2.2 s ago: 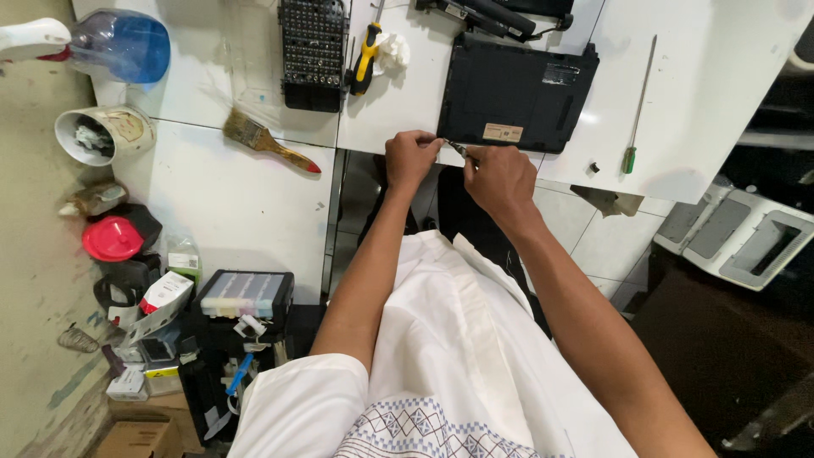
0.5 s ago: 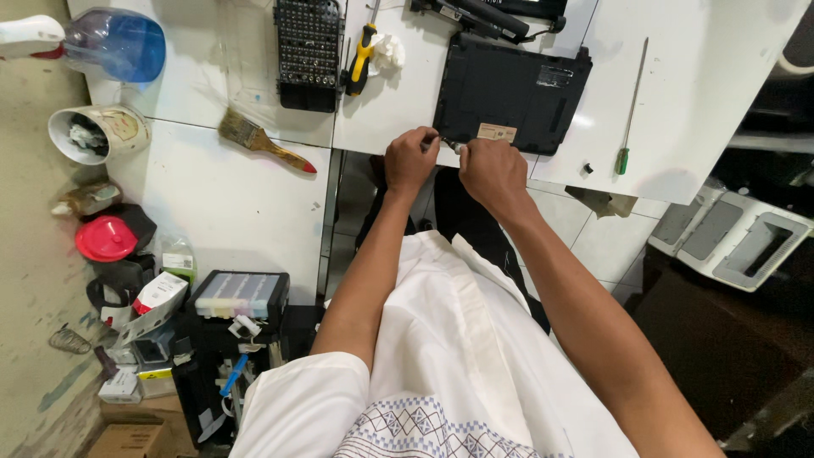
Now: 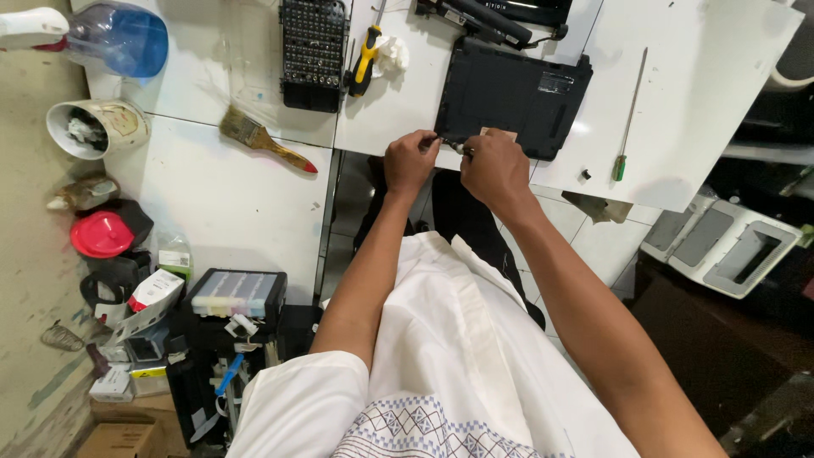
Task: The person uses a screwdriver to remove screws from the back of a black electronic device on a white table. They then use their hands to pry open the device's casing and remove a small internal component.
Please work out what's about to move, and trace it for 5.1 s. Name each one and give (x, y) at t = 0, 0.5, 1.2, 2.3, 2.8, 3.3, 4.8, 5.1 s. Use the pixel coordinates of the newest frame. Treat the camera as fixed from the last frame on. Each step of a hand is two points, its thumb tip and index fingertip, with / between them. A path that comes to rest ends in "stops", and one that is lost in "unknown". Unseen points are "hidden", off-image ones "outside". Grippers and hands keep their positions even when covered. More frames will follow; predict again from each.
right hand: (468, 159)/(469, 151) (471, 158)/(468, 151) (473, 158)/(468, 152) (467, 158)/(466, 154) (463, 154)/(472, 157) (455, 149)/(460, 151) (467, 152)/(465, 152) (467, 157)/(470, 151)

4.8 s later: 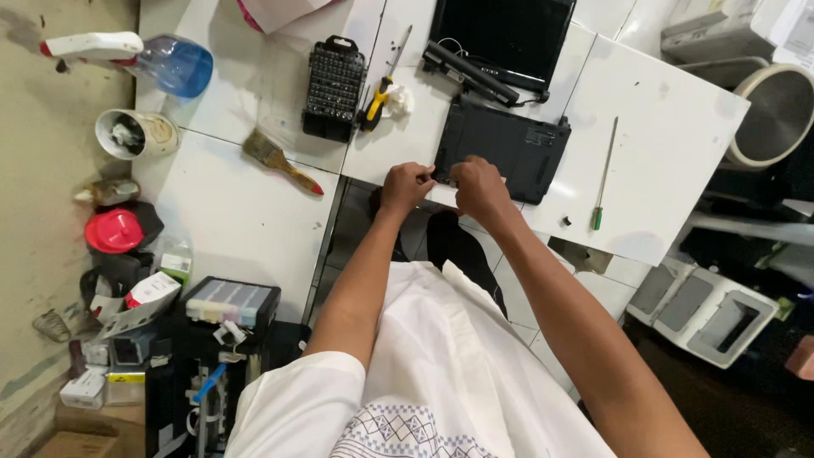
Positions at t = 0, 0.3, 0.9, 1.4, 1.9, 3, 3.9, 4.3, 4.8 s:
left hand: (433, 185)/(430, 183) (435, 184)/(432, 181) (436, 183)/(431, 182) (440, 187)/(438, 171) (454, 188)/(457, 176) (437, 188)/(437, 169) (432, 177)/(429, 180) (430, 182)/(431, 175) (428, 191)/(441, 165)
right hand: (459, 189)/(457, 190) (459, 194)/(462, 189) (449, 194)/(450, 196) (460, 181)/(463, 185) (462, 195)/(462, 191) (454, 186)/(457, 183) (432, 190)/(434, 184) (449, 185)/(446, 192) (431, 200)/(438, 192)

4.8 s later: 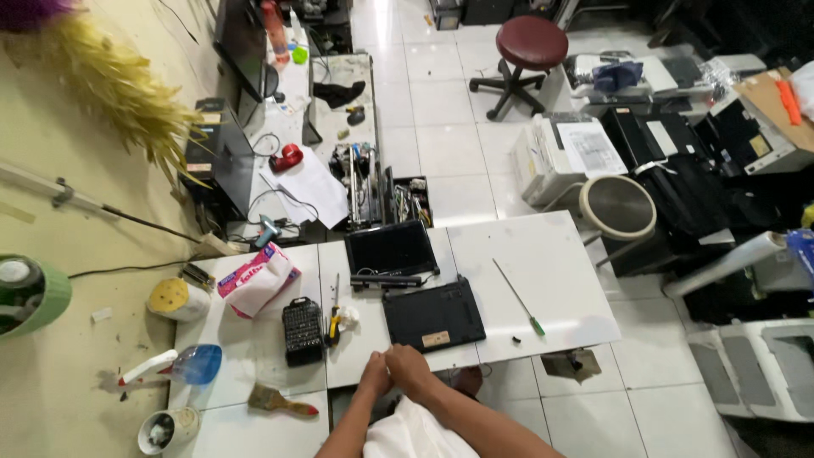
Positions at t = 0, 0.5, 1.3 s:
left hand: (395, 370)/(396, 345) (407, 381)/(393, 350) (405, 379)/(390, 352)
right hand: (389, 369)/(391, 361) (398, 350)/(402, 356) (400, 342)/(402, 351)

